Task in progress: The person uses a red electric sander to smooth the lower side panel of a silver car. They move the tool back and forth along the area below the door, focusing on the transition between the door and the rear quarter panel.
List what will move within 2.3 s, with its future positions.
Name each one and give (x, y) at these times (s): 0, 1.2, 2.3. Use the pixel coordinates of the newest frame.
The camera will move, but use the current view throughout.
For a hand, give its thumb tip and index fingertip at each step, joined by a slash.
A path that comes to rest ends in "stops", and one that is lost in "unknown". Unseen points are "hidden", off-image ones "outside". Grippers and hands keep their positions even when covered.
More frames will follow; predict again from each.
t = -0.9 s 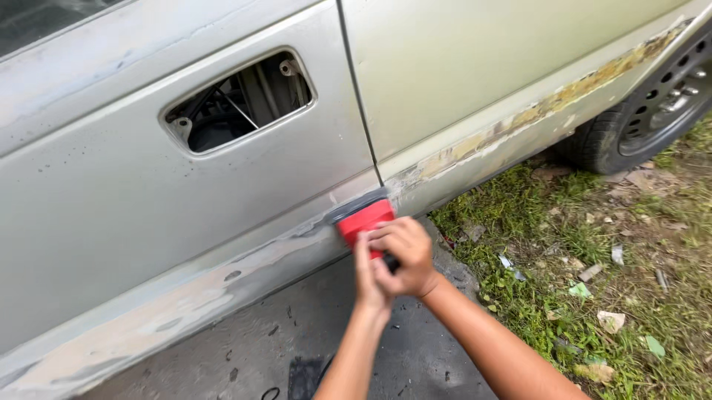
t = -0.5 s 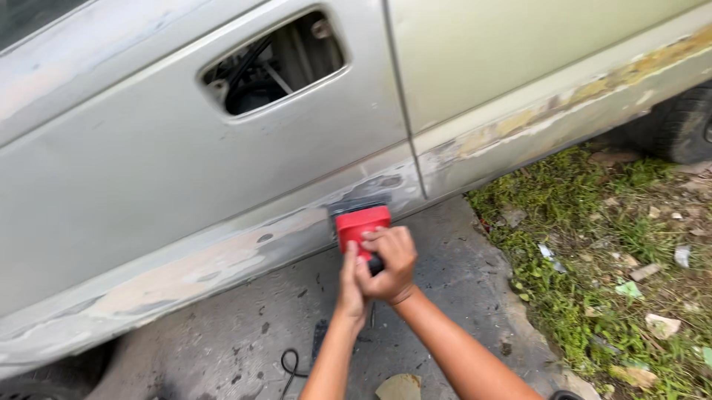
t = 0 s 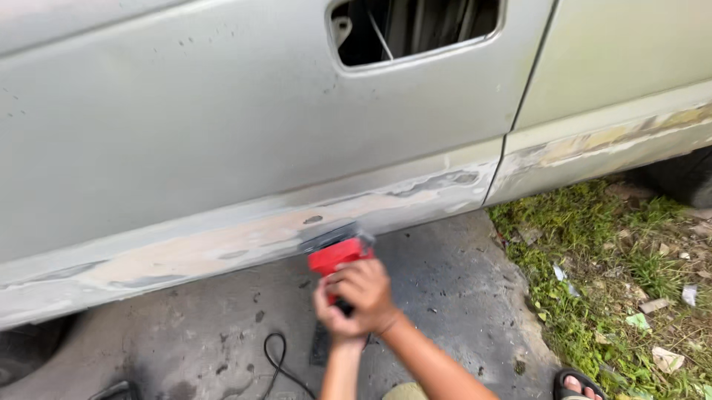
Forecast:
red electric sander: (338, 257) (413, 234) (298, 252)
left hand: (331, 283)/(349, 272) (420, 244)/(419, 250) (297, 262)/(302, 252)
right hand: (327, 316)/(332, 300) (416, 271)/(426, 263) (288, 291)/(299, 286)

